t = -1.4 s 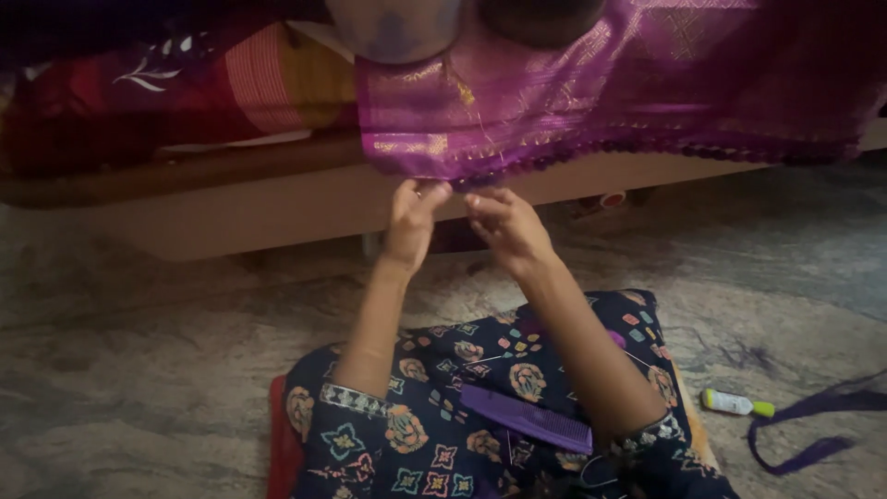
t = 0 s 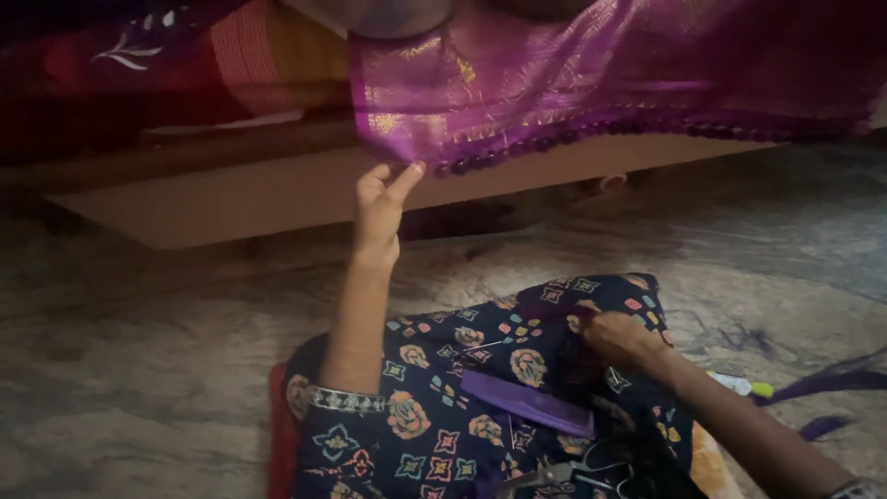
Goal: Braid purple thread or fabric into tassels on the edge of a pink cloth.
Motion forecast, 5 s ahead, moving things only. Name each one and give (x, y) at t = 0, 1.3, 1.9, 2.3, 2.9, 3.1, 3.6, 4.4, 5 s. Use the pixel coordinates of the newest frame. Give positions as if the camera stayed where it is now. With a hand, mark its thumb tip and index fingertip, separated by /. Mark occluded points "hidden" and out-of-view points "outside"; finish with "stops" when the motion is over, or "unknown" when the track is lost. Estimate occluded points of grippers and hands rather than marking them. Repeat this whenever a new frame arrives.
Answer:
purple plastic comb: (528, 403) (528, 403) (514, 394) (664, 304) (639, 274) (627, 283) (569, 309) (624, 293) (671, 301)
magenta silk thread bundle: (557, 313) (528, 274) (568, 254) (599, 293) (592, 313) (584, 321) (582, 319) (572, 321) (566, 318)
pink cloth with gold pattern: (596, 72) (429, 110) stops
left hand: (419, 167)/(418, 167) (527, 260)/(537, 249) (577, 222)/(584, 215) (570, 321)/(580, 318) (553, 334)/(563, 330) (538, 341)/(548, 335) (537, 346)/(547, 339) (521, 343)/(529, 336) (514, 344)/(520, 333)
right hand: (597, 341)/(603, 341) (535, 236)/(524, 230) (522, 414)/(511, 367) (645, 339)/(651, 335) (623, 322)/(632, 297) (624, 329)/(635, 298) (620, 344)/(623, 323) (636, 343)/(635, 326) (665, 344)/(667, 324)

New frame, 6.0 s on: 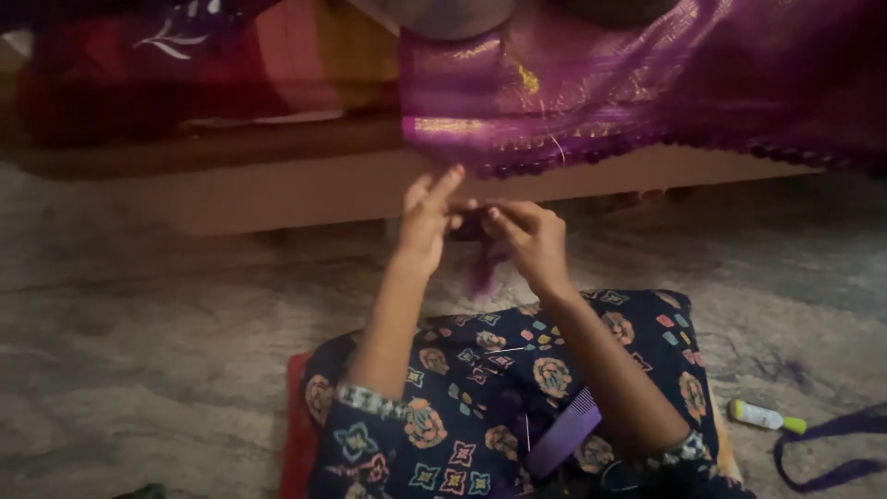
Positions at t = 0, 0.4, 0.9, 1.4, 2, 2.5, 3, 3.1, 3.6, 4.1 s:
magenta silk thread bundle: (482, 252) (484, 232) (485, 231) (482, 226) (488, 239) stops
left hand: (465, 180)/(456, 171) (464, 167)/(469, 173) (464, 166)/(470, 170) (467, 169)/(472, 175) (470, 174)/(473, 176) (471, 172)/(476, 176) (470, 171)/(473, 178) (470, 171)/(471, 179) (475, 172)/(478, 170) (475, 170)/(480, 170)
right hand: (495, 211)/(490, 201) (482, 195)/(479, 194) (481, 191)/(480, 192) (482, 187)/(478, 184) (488, 197)/(486, 186) (488, 194)/(487, 185) (482, 197)/(479, 189) (479, 195)/(475, 192) (488, 202)/(484, 199) (491, 193)/(489, 186)

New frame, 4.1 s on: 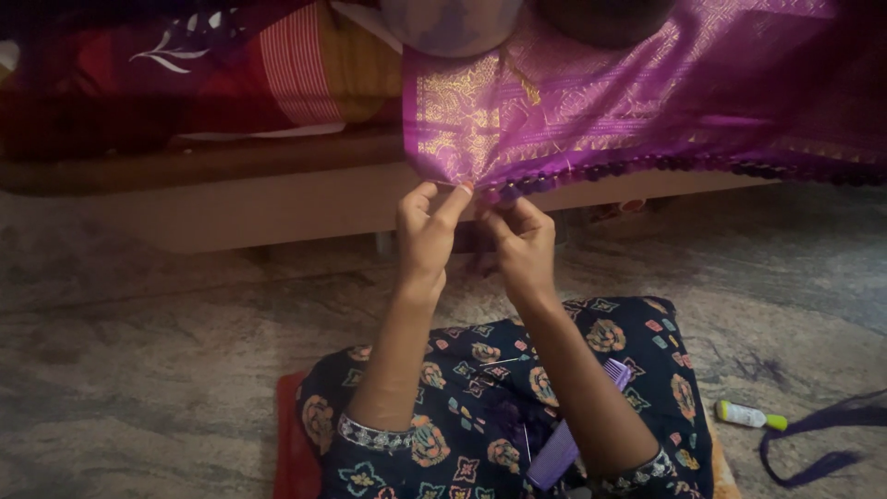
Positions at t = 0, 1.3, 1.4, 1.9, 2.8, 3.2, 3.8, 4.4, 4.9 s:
magenta silk thread bundle: (484, 249) (463, 262) (464, 262) (461, 260) (472, 255) (474, 240) (527, 125) (520, 131) (477, 256)
pink cloth with gold pattern: (631, 97) (642, 96) (641, 94) (638, 92) (675, 106) (677, 111) (631, 122) (621, 125) (659, 109)
left hand: (467, 185)/(472, 184) (450, 160)/(469, 182) (448, 160)/(464, 194) (439, 157)/(456, 196) (464, 204)/(474, 192) (459, 214)/(478, 200) (476, 211)/(503, 188) (491, 206)/(495, 186) (472, 199)/(461, 204)
right hand: (483, 207)/(481, 200) (482, 181)/(465, 192) (483, 185)/(466, 192) (480, 187)/(462, 192) (477, 186)/(475, 177) (490, 155)/(481, 150) outside outside (476, 350)/(472, 354)

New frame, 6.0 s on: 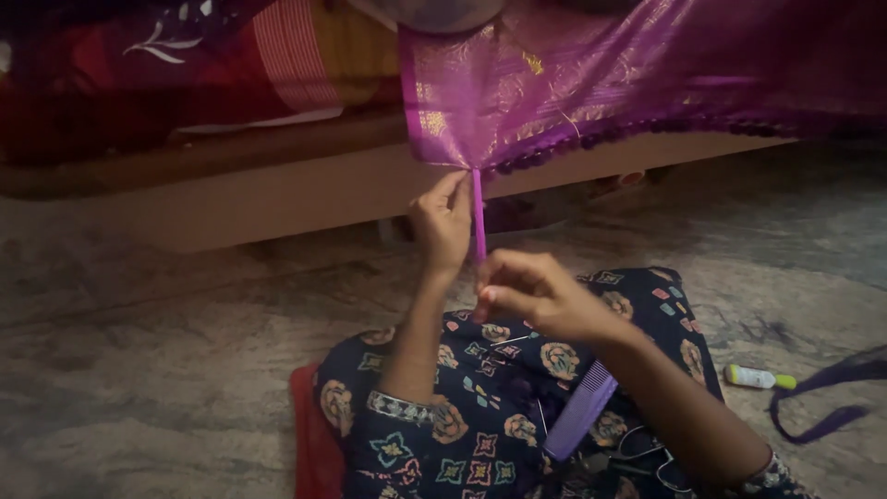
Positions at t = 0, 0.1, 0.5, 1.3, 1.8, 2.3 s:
purple plastic comb: (586, 403) (586, 403) (586, 403) (586, 403) (586, 403) (542, 354)
magenta silk thread bundle: (480, 222) (474, 219) (479, 210) (476, 206) (482, 193) (473, 204)
pink cloth with gold pattern: (626, 69) (623, 69) (627, 72) (623, 73) (611, 79) (605, 80)
left hand: (471, 175)/(477, 168) (469, 176)/(481, 171) (469, 175)/(472, 171) (470, 180)/(463, 172) (475, 155)/(488, 163) (470, 149)/(484, 155)
right hand: (485, 289)/(482, 293) (476, 291)/(474, 296) (482, 160)/(472, 179) (473, 158)/(466, 168) (494, 223)/(491, 205) (579, 356)/(557, 342)

